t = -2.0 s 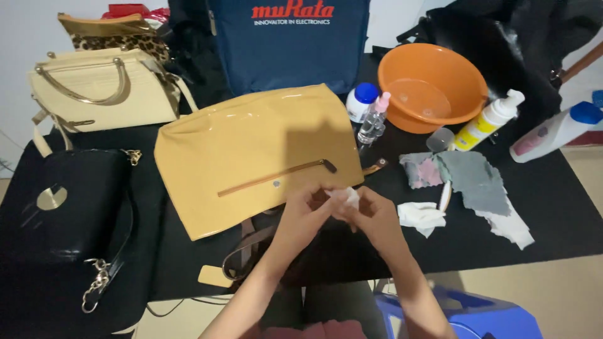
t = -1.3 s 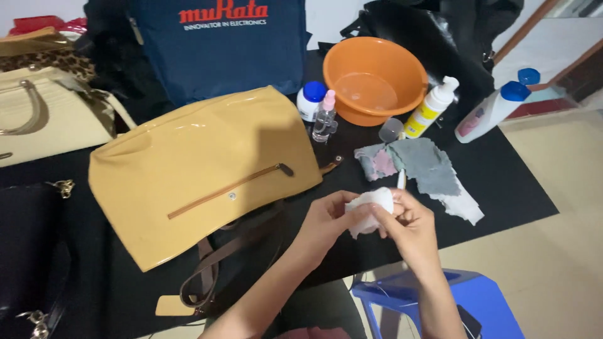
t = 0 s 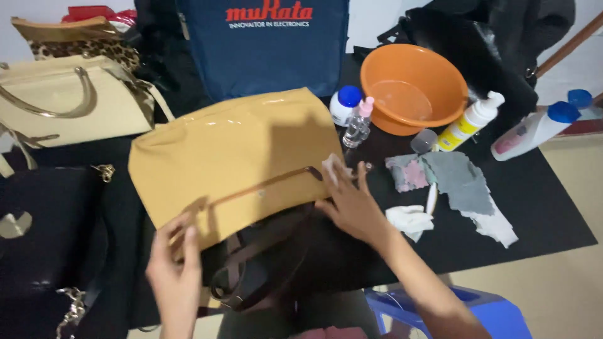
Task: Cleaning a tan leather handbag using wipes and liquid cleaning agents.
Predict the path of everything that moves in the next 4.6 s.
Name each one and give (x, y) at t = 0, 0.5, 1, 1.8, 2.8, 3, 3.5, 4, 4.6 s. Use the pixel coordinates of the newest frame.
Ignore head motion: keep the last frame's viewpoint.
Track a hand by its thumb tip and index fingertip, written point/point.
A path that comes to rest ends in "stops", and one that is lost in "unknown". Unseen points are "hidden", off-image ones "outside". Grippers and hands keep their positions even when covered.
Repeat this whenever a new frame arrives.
white wipe: (334, 168) (323, 168) (333, 149) (329, 157) (319, 173) (334, 160) (328, 181) (265, 208) (227, 196)
left hand: (194, 233)/(195, 221) (182, 246)/(153, 233) (182, 247)/(154, 235) (182, 252)/(157, 240) (184, 252)/(156, 239) (182, 251)/(155, 237) (184, 249)/(156, 236) (177, 252)/(155, 238) (146, 248)/(155, 230)
right hand: (318, 207)/(322, 169) (311, 199)/(311, 163) (323, 179)/(325, 149) (325, 182)/(317, 157) (325, 199)/(312, 172) (330, 191)/(328, 162) (331, 213)/(321, 183) (267, 241)/(257, 206) (211, 248)/(217, 201)

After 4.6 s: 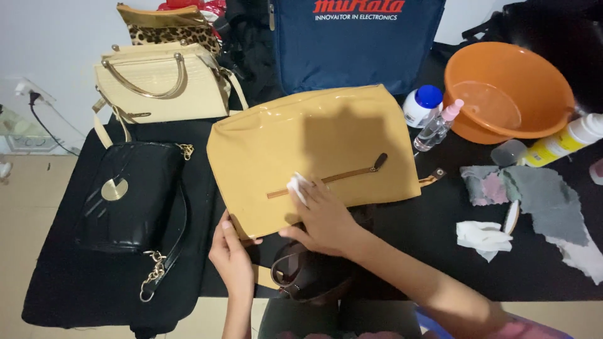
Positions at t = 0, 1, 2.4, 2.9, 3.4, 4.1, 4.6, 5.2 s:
white wipe: (298, 186) (231, 210) (268, 200) (356, 127) (325, 150) (316, 136) (310, 131) (286, 152)
left hand: (225, 225)/(230, 209) (204, 233)/(221, 212) (251, 218)/(227, 206) (252, 211)/(236, 202) stops
right hand: (280, 234)/(288, 189) (230, 247)/(221, 210) (279, 208)/(263, 202) (359, 143)/(347, 131) (307, 187)/(313, 149) (305, 163)/(304, 134) (299, 162)/(298, 135) (278, 186)/(273, 158)

